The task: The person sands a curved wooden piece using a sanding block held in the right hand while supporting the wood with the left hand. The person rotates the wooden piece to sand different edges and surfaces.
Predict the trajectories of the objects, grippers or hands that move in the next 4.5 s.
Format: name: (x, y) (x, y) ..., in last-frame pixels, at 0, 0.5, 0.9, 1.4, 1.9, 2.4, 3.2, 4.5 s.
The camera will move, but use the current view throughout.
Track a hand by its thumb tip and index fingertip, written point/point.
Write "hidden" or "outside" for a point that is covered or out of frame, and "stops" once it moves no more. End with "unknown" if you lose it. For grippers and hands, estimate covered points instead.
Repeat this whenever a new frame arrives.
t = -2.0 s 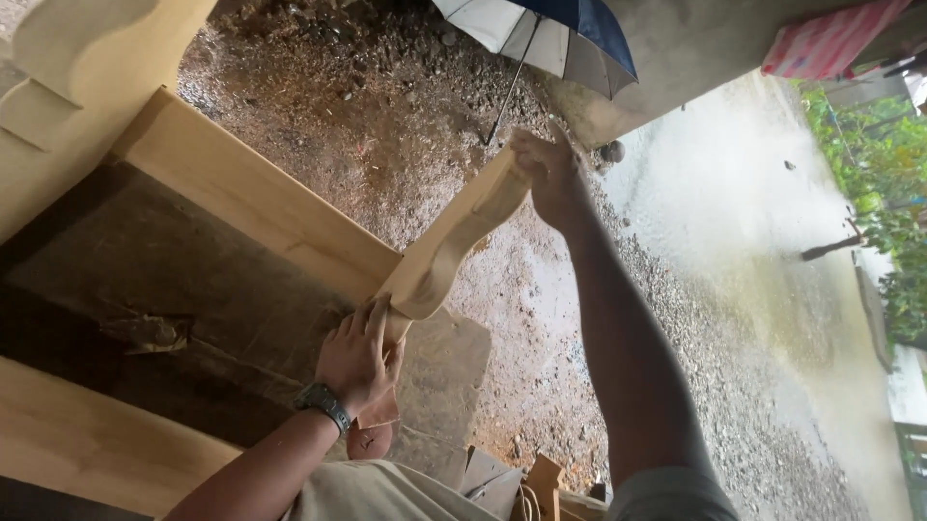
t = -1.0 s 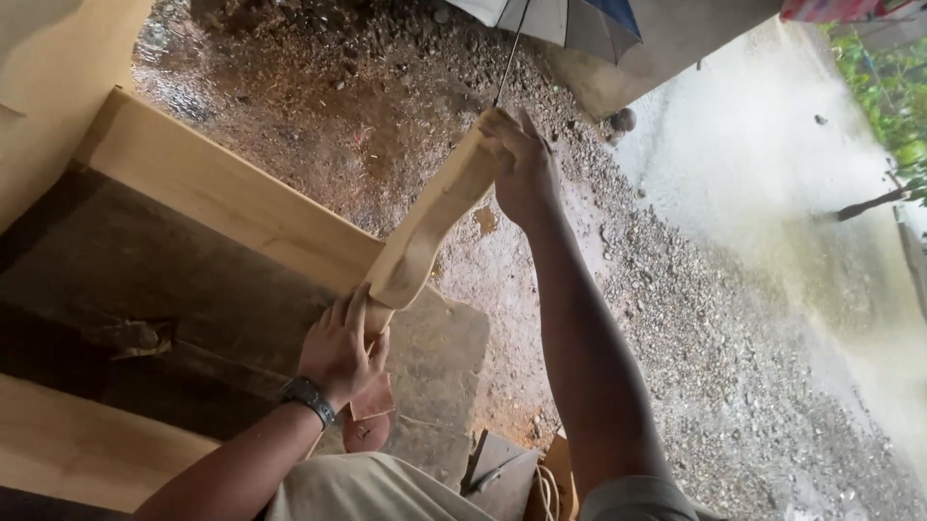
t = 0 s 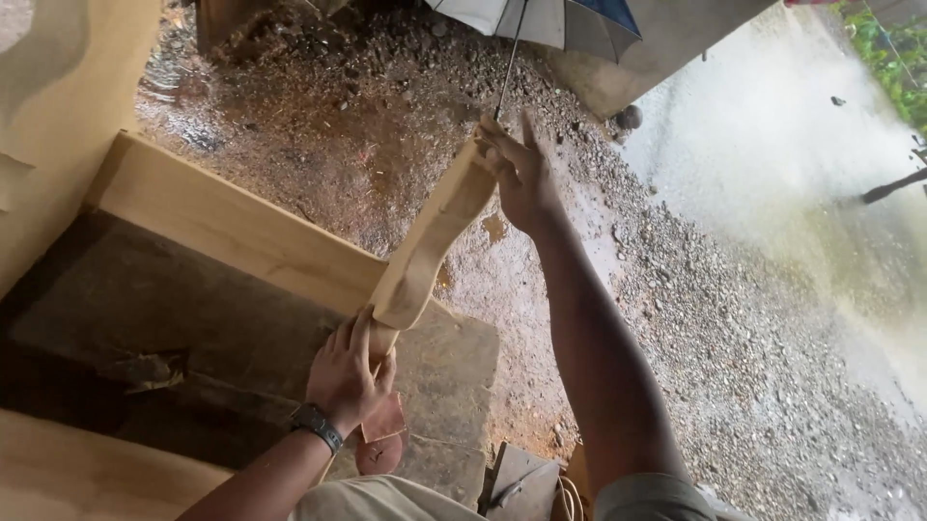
folded piece of sandpaper: (487, 136) (495, 144) (500, 149) (496, 124) (500, 159) (504, 137) (510, 141) (491, 114)
right hand: (496, 150)/(477, 138) (497, 158)/(484, 146) (504, 155)/(496, 147) (501, 132)/(488, 129) (515, 160)/(495, 148) (512, 156)/(501, 138) (515, 162)/(503, 144) (490, 159)/(480, 127)

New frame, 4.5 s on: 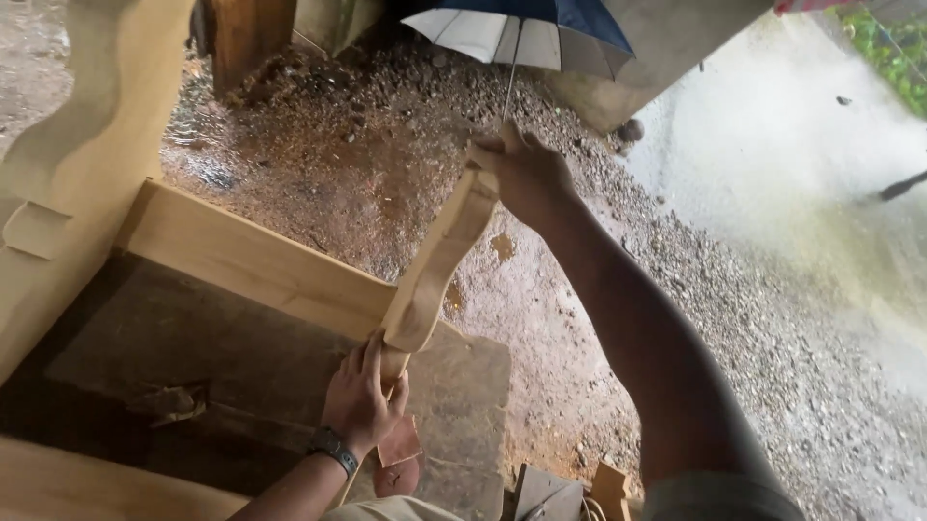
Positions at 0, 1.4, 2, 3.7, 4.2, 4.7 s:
folded piece of sandpaper: (482, 145) (499, 155) (508, 185) (537, 248) (542, 254) (500, 185)
right hand: (485, 186)/(473, 157) (499, 183)/(482, 159) (510, 199)/(494, 176) (533, 267)/(537, 258) (524, 270)/(527, 254) (491, 189)/(494, 207)

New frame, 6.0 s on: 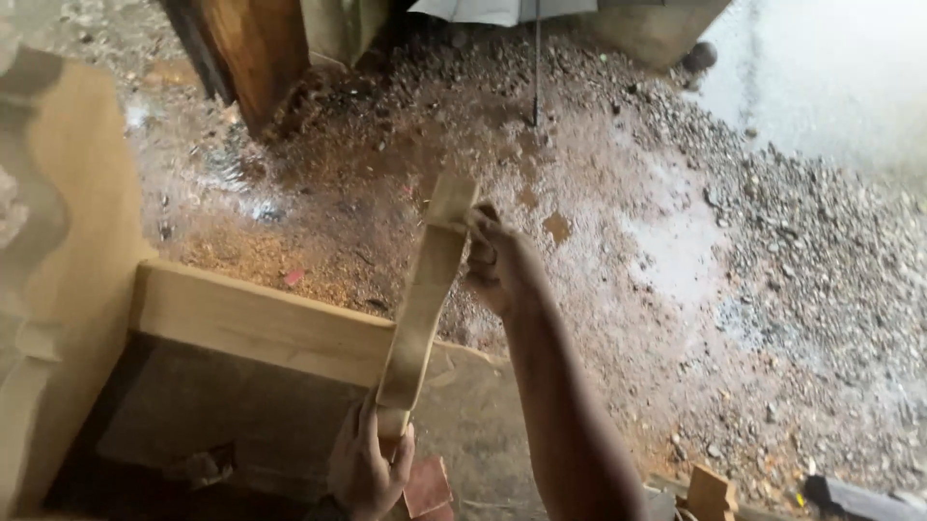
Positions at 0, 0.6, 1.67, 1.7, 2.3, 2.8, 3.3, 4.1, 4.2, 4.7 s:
folded piece of sandpaper: (482, 219) (493, 213) (488, 223) (489, 224) (486, 219) (495, 184) (535, 314) (481, 189) (484, 175) (479, 186)
right hand: (472, 213)/(462, 212) (476, 206)/(478, 212) (474, 209)/(463, 215) (474, 209)/(465, 212) (478, 211)/(473, 220) (486, 187)/(485, 191) (528, 310)/(528, 321) (473, 174)/(506, 184) (473, 186)/(505, 197) (473, 180)/(499, 181)

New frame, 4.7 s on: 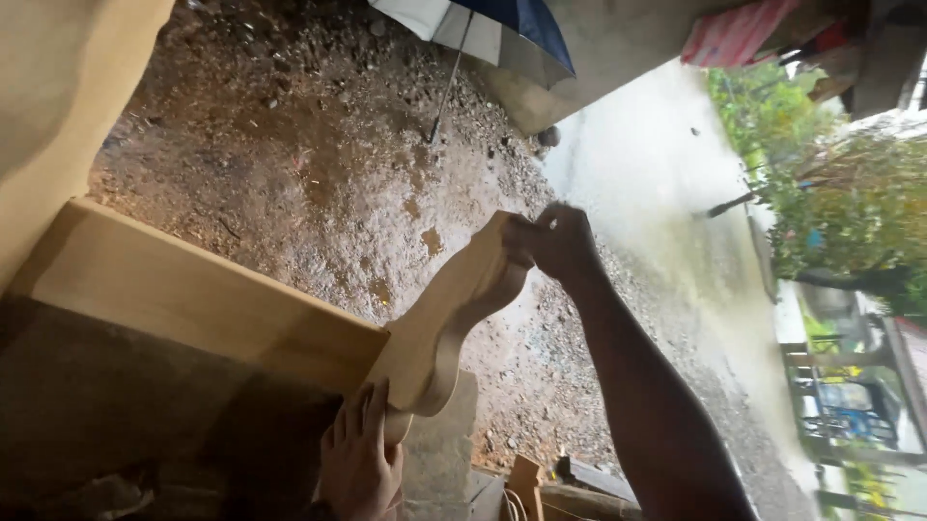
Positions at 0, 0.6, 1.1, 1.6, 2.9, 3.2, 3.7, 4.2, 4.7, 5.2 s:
folded piece of sandpaper: (516, 232) (522, 240) (515, 224) (525, 243) (531, 270) (536, 277) (515, 255) (502, 243) (508, 256) (502, 249)
right hand: (510, 224)/(536, 234) (509, 232)/(535, 249) (505, 218)/(520, 240) (517, 235)/(542, 257) (512, 258)/(534, 272) (517, 267)/(541, 281) (514, 248)/(530, 267) (501, 237)/(512, 244) (494, 251)/(525, 261) (489, 241)/(518, 255)

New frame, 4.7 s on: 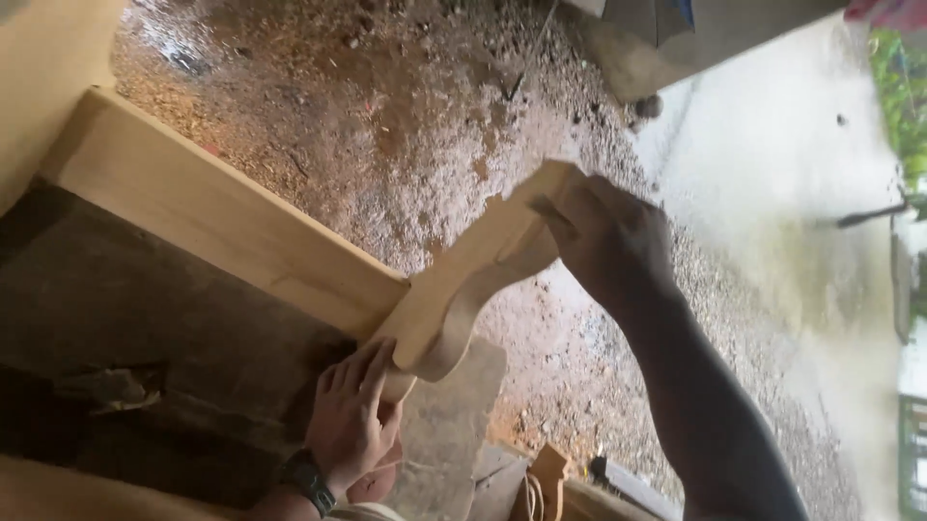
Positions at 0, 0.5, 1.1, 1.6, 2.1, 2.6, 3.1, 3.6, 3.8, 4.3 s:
folded piece of sandpaper: (550, 213) (546, 204) (578, 224) (573, 230) (570, 233) (559, 231) (590, 237) (573, 211) (593, 225) (568, 233)
left hand: (395, 399)/(391, 344) (396, 400)/(392, 346) (397, 402)/(394, 343) (399, 395)/(391, 345) (399, 393)/(392, 345) (389, 397)/(386, 348) (393, 382)/(387, 344) (392, 391)/(386, 342) (393, 379)/(392, 338) (396, 401)/(385, 347)
right hand: (534, 204)/(571, 221) (531, 192)/(565, 213) (555, 206)/(575, 224) (563, 224)/(585, 246) (547, 220)/(575, 238) (546, 225)/(572, 239) (564, 231)/(589, 248) (548, 211)/(564, 222) (570, 224)/(610, 249) (554, 220)/(576, 235)

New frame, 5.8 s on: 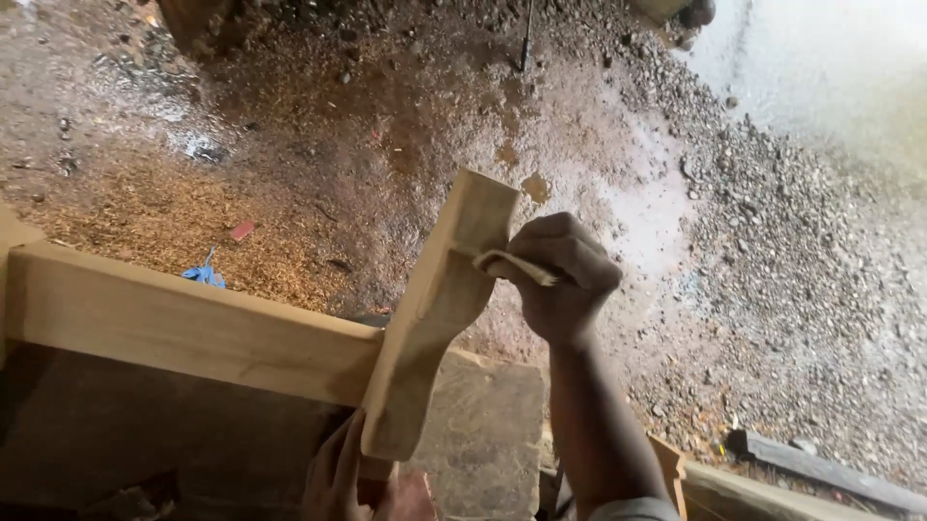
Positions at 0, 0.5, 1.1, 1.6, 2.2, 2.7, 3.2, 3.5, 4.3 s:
folded piece of sandpaper: (517, 265) (516, 273) (526, 267) (573, 301) (523, 289) (494, 268) (483, 281) (483, 253) (495, 241)
right hand: (481, 266)/(508, 256) (487, 260)/(513, 263) (501, 257)/(527, 283) (550, 299)/(560, 307) (502, 269)/(531, 312) (495, 256)/(513, 290) (480, 263)/(500, 299) (475, 245)/(491, 278) (493, 228)/(509, 267)

